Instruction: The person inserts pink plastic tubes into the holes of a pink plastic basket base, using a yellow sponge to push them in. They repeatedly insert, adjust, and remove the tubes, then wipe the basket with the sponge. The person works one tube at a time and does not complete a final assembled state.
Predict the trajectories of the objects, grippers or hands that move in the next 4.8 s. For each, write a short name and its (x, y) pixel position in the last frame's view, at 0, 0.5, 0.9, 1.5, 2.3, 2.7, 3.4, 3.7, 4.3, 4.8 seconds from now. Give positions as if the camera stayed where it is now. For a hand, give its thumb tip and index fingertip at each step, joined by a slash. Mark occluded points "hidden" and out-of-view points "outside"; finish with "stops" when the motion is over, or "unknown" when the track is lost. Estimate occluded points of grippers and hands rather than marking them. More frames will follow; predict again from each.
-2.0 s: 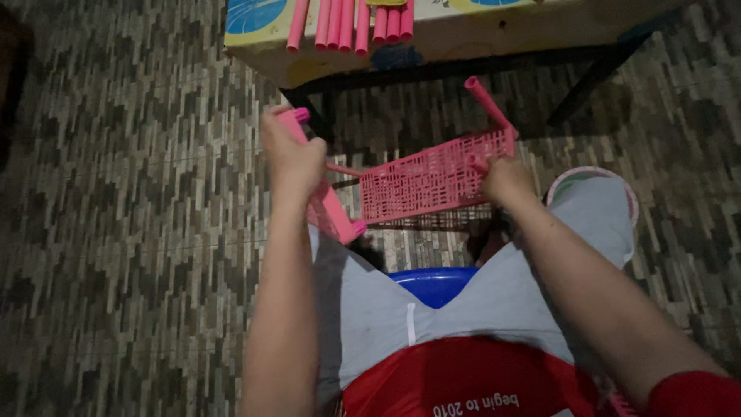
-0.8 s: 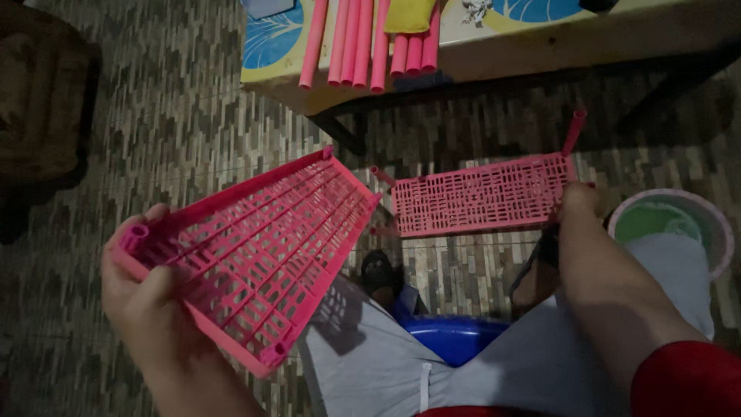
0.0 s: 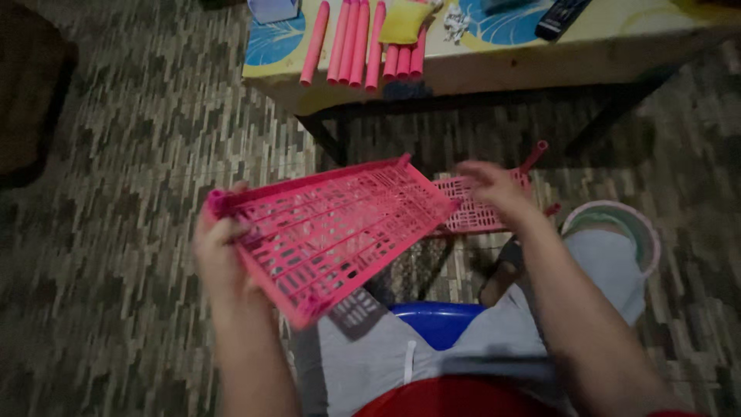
pink perforated plastic shelf panel: (333, 229) (412, 178) (524, 144) (427, 220) (430, 258) (428, 248) (457, 257) (484, 292) (542, 289) (552, 289)
yellow sponge: (404, 22) (404, 22) (404, 22) (404, 22) (393, 13) (405, 13) (427, 143) (450, 225) (388, 341) (424, 316)
left hand: (240, 230)/(230, 190) (253, 207)/(273, 165) (290, 242)/(297, 219) (274, 288)/(288, 244) (302, 281)/(323, 245) (302, 280)/(324, 245) (327, 282)/(339, 242) (357, 317)/(372, 264) (398, 345)/(405, 315) (405, 348)/(392, 339)
right hand: (471, 195)/(458, 165) (467, 220)/(450, 196) (666, 158)/(652, 114) (524, 215)/(491, 205) (415, 25)/(436, 34) (425, 35)/(436, 40) (454, 141)/(443, 110) (473, 232)/(464, 193) (418, 331)/(399, 313) (454, 308)/(442, 287)

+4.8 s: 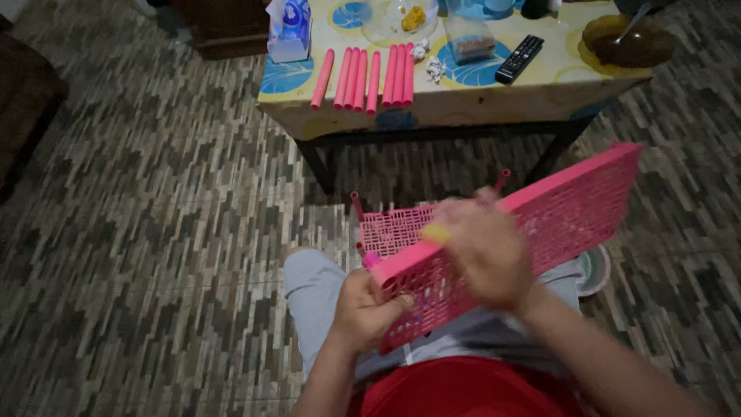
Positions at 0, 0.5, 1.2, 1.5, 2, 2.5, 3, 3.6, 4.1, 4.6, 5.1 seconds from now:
pink perforated plastic shelf panel: (521, 237) (514, 235) (490, 253) (534, 235) (428, 257) (399, 265) (413, 276) (395, 277) (425, 302) (422, 305) (428, 314)
yellow sponge: (435, 234) (432, 227) (472, 207) (418, 239) (469, 241) (485, 277) (506, 248) (458, 322) (433, 272) (418, 271) (426, 266)
left hand: (409, 299)/(399, 294) (416, 287)/(419, 264) (407, 278)/(416, 252) (429, 281)/(431, 263) (406, 280)/(400, 247) (310, 245)/(322, 237) (335, 262)/(347, 256) (358, 207)/(364, 206) (406, 193)/(423, 212) (396, 190)/(419, 215) (413, 202)/(429, 229)
right hand: (453, 242)/(444, 224) (449, 251)/(432, 221) (469, 213)/(457, 184) (432, 257)/(411, 219) (458, 262)/(452, 239) (492, 266)/(460, 244) (509, 240)/(477, 213) (453, 329)/(441, 311) (430, 267)/(426, 274) (419, 264)/(415, 276) (428, 259)/(424, 269)

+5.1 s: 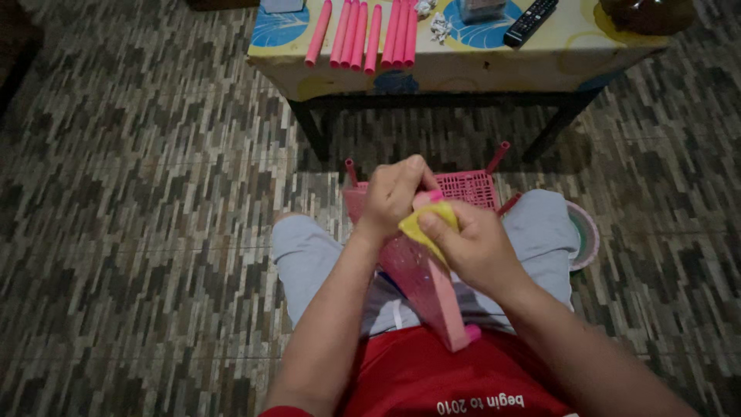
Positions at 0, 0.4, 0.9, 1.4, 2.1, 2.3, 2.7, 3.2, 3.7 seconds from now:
pink perforated plastic shelf panel: (426, 276) (427, 276) (414, 218) (430, 193) (434, 225) (424, 223) (417, 228) (407, 227) (407, 154)
yellow sponge: (427, 225) (432, 240) (496, 190) (522, 152) (476, 140) (457, 156) (449, 158) (442, 158) (381, 223)
left hand: (418, 159)/(433, 189) (416, 162)/(431, 187) (340, 142)/(355, 152) (336, 190)/(353, 185) (402, 262)/(403, 282) (400, 262)/(399, 283) (394, 265)/(394, 285) (377, 259)/(385, 278) (339, 214)/(373, 227)
right hand: (429, 220)/(425, 230) (430, 237)/(429, 241) (497, 182)/(489, 173) (539, 145)/(505, 134) (461, 153)/(453, 132) (457, 169)/(453, 132) (447, 160)/(439, 136) (437, 163)/(430, 144) (389, 224)/(374, 192)

